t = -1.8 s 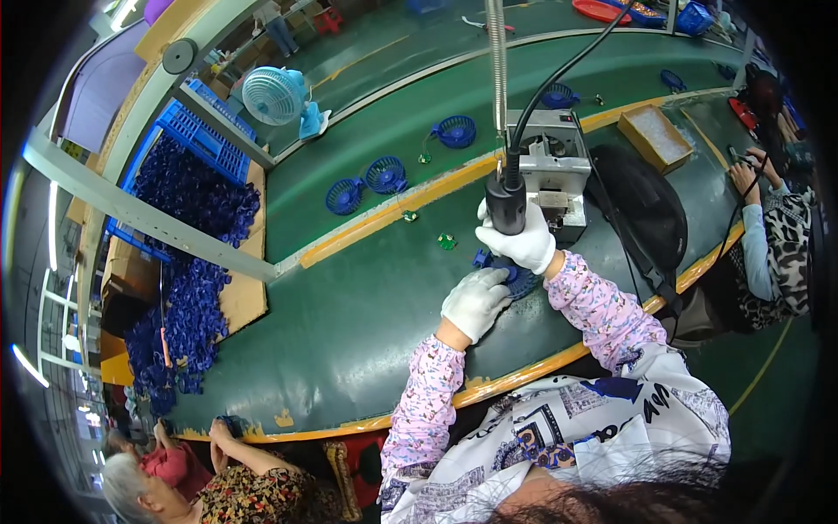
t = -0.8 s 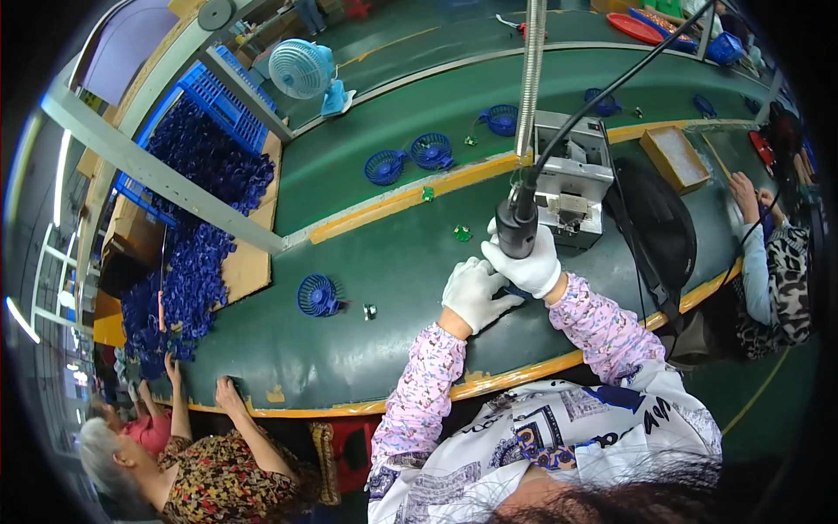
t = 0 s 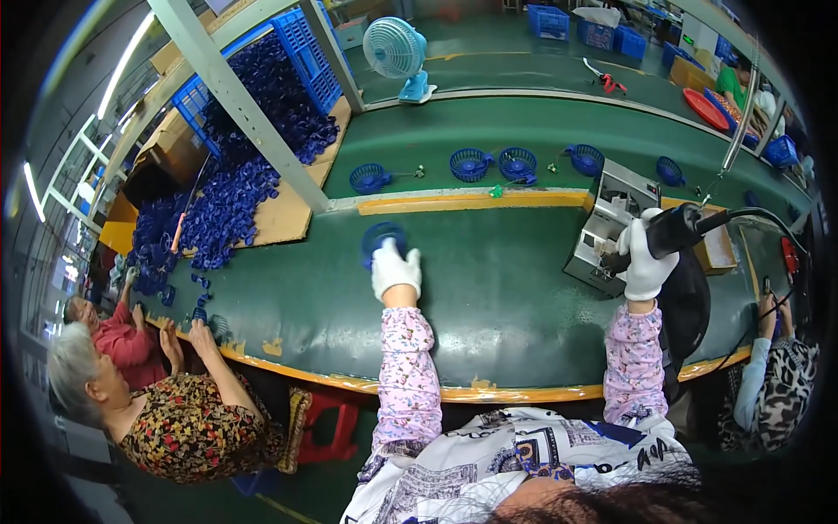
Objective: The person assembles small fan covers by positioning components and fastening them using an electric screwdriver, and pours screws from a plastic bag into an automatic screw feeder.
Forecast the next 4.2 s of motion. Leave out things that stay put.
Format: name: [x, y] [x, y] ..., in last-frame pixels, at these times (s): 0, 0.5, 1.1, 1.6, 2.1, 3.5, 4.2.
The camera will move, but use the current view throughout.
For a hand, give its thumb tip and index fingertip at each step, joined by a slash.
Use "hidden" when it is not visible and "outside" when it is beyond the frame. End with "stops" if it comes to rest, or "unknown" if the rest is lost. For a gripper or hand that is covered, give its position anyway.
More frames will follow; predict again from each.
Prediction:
black electric screwdriver: [669, 232] [612, 251] [598, 256] [656, 234] [561, 263] [648, 244] [603, 249]
blue fan cover: [384, 242] [560, 298] [560, 299] [568, 294] [566, 305] [544, 164] [544, 164]
blue fan cover: hidden hidden hidden hidden hidden [437, 254] [540, 303]
left hand: [414, 252]/[392, 242] [534, 330]/[526, 315] [532, 332]/[523, 319] [538, 331]/[530, 318] [540, 331]/[539, 314] [461, 271]/[433, 253] [531, 328]/[522, 304]
right hand: [633, 222]/[642, 209] [564, 258]/[576, 241] [557, 270]/[567, 252] [615, 230]/[625, 217] [524, 277]/[535, 260] [678, 254]/[621, 220] [613, 273]/[569, 239]

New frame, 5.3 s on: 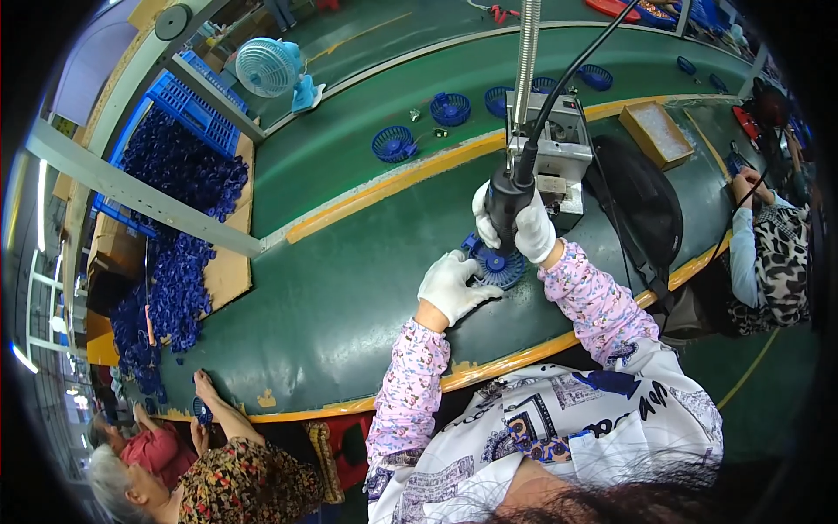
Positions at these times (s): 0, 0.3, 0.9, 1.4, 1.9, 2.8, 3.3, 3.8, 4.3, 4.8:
black electric screwdriver: [507, 203] [581, 154] [514, 222] [515, 217] [596, 157] [523, 220] [587, 145] [513, 224] [535, 203] [482, 218]
blue fan cover: [498, 262] [496, 260] [495, 266] [496, 265] [395, 146] stops
blue fan cover: hidden hidden hidden hidden [294, 269] [495, 266] [497, 263] [496, 271] [475, 259] [316, 163]
left hand: [498, 295]/[477, 280] [496, 294]/[476, 281] [499, 292]/[479, 279] [500, 294]/[482, 276] [321, 276]/[301, 279] [491, 300]/[477, 275] [496, 297]/[480, 282] [498, 299]/[481, 282] [477, 284]/[459, 273] [411, 261]/[396, 241]
right hand: [533, 217]/[475, 211] [605, 177]/[541, 139] [523, 236]/[475, 221] [525, 216]/[477, 223] [623, 178]/[556, 143] [545, 242]/[487, 218] [612, 165]/[553, 134] [522, 238]/[475, 220] [561, 223]/[490, 206] [464, 270]/[462, 249]

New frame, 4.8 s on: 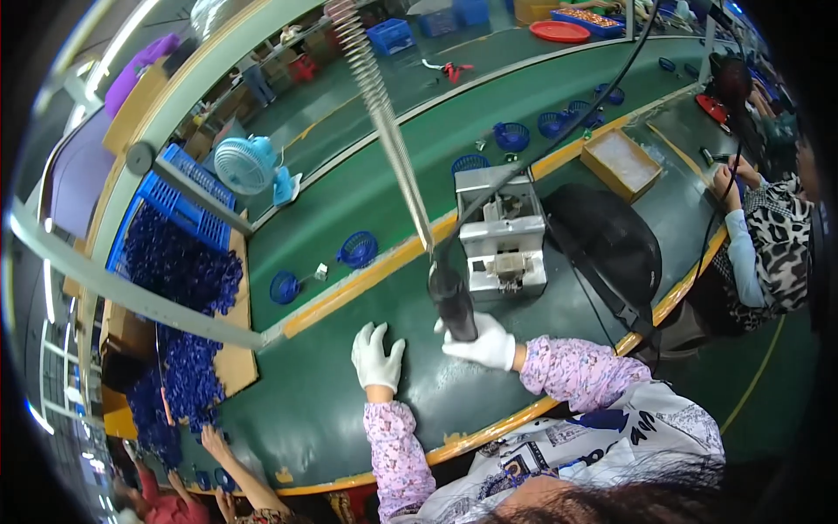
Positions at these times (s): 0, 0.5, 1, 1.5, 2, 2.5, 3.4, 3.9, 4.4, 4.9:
black electric screwdriver: [452, 301] [446, 328] [436, 342] [508, 264] [537, 245] stops
clear plastic bag of screws: [216, 13] [216, 13] [216, 13] [216, 13] [216, 13] [222, 25] [349, 135] [393, 219] [416, 203] [420, 203]
left hand: [400, 343]/[383, 326] [388, 350]/[377, 337] [386, 358]/[378, 347] [391, 339]/[385, 334] [426, 310]/[417, 299] [425, 316]/[418, 307] [377, 305]/[404, 262] [391, 249]/[390, 203] [418, 220]/[415, 188] [430, 223]/[415, 191]
right hand: [442, 352]/[440, 331] [438, 371]/[434, 342] [430, 373]/[435, 355] [484, 331]/[503, 316] [184, 11]/outside [172, 20]/outside [287, 42]/[288, 34] [454, 219]/[457, 209] [466, 181]/[468, 163] [465, 194]/[467, 187]

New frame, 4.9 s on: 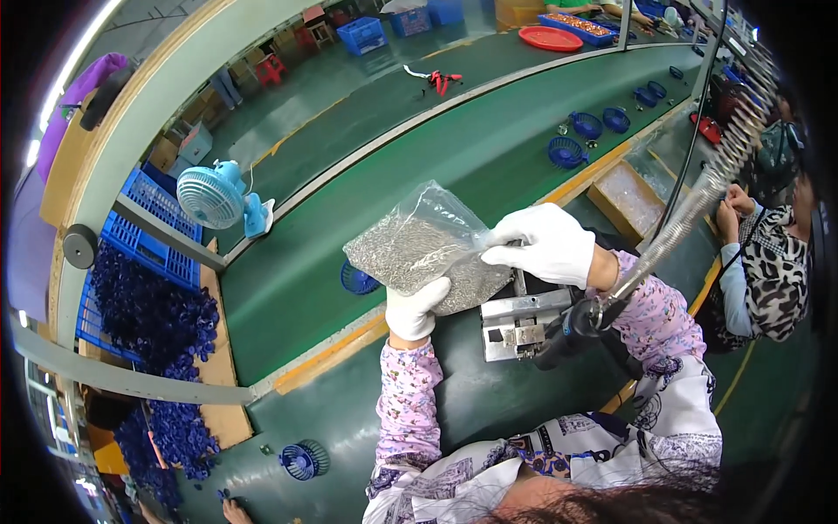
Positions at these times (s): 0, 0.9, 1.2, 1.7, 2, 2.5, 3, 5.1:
clear plastic bag of screws: [427, 255] [430, 257] [423, 258] [421, 257] [424, 254] [437, 242] [442, 273] hidden
left hand: [444, 287]/[423, 244] [453, 285]/[416, 239] [449, 288]/[408, 240] [444, 282]/[395, 234] [443, 278]/[398, 229] [415, 252]/[435, 226] [414, 294]/[440, 269] [435, 402]/[447, 382]
right hand: [489, 260]/[487, 246] [502, 262]/[501, 250] [497, 260]/[492, 249] [494, 257]/[492, 245] [488, 251]/[482, 239] [453, 197]/[458, 194] [651, 329]/[650, 291] unknown

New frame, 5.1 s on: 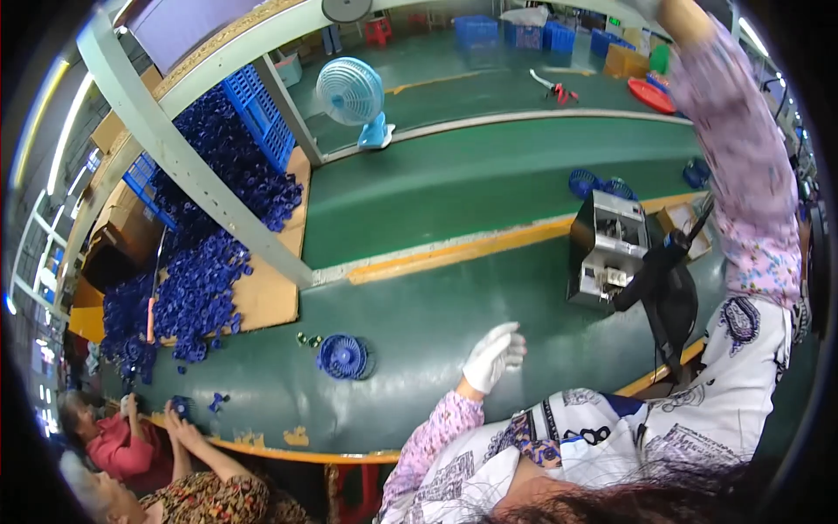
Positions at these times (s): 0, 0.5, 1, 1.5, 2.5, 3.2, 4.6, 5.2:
black electric screwdriver: [651, 271] [651, 271] [645, 296] [660, 251] [615, 263] [676, 241] [665, 245] [609, 289]
blue fan cover: [348, 359] [348, 359] [447, 347] [555, 327] [556, 327] [556, 328] [556, 328] [546, 326]
blue fan cover: [340, 355] [340, 355] [442, 341] [557, 322] [558, 319] [561, 320] [563, 320] [552, 316]
left hand: [503, 337]/[514, 325] [422, 364]/[411, 350] [451, 370]/[447, 367] [557, 352]/[546, 349] [560, 355]/[549, 353] [559, 353]/[547, 351] stops
right hand: outside [673, 287]/[698, 260] [625, 308]/[607, 284] [663, 276]/[615, 238] [622, 292]/[570, 263] [681, 268]/[635, 228] [661, 278]/[625, 238] [610, 321]/[567, 287]

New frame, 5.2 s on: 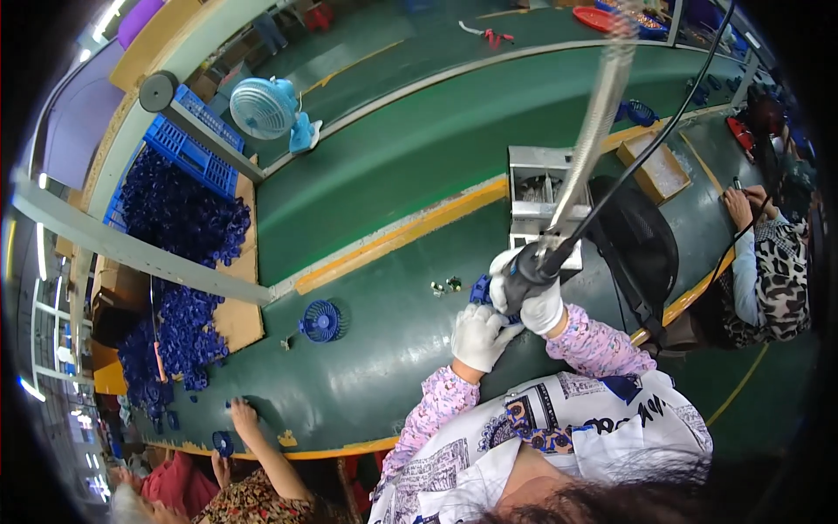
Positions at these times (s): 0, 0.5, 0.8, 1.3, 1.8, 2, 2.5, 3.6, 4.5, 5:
black electric screwdriver: [528, 275] [541, 269] [595, 219] [543, 248] [511, 262] [584, 235] [543, 265] [567, 263] [598, 224] [566, 235]
blue fan cover: [496, 303] [499, 307] [501, 298] [504, 303] [504, 301] [506, 299] [504, 298] [346, 219] stops
blue fan cover: [492, 296] [496, 300] [445, 221] [471, 197] [471, 197] [471, 197] [471, 197] [466, 196] [487, 143] [487, 143]
blue fan cover: [322, 321] [322, 321] [322, 321] [322, 321] [322, 321] [322, 321] [322, 321] [322, 321] [344, 307] [508, 302]
blue fan cover: hidden hidden hidden hidden [314, 360] [314, 360] [314, 360] [314, 360] [323, 335] [455, 288]
left hand: [516, 329]/[502, 323] [506, 329]/[494, 324] [477, 310]/[465, 290] [509, 331]/[497, 326] [509, 331]/[496, 326] [509, 331]/[501, 324] [510, 328]/[499, 323] [470, 240]/[463, 224] [382, 317]/[359, 312] [509, 327]/[488, 314]
right hand: [534, 312]/[493, 269] [559, 282]/[503, 269] [600, 255]/[558, 204] [551, 283]/[506, 244] [522, 299]/[484, 258] [572, 270]/[542, 214] [555, 301]/[505, 256] [550, 300]/[533, 256] [549, 244]/[558, 218] [525, 252]/[533, 232]

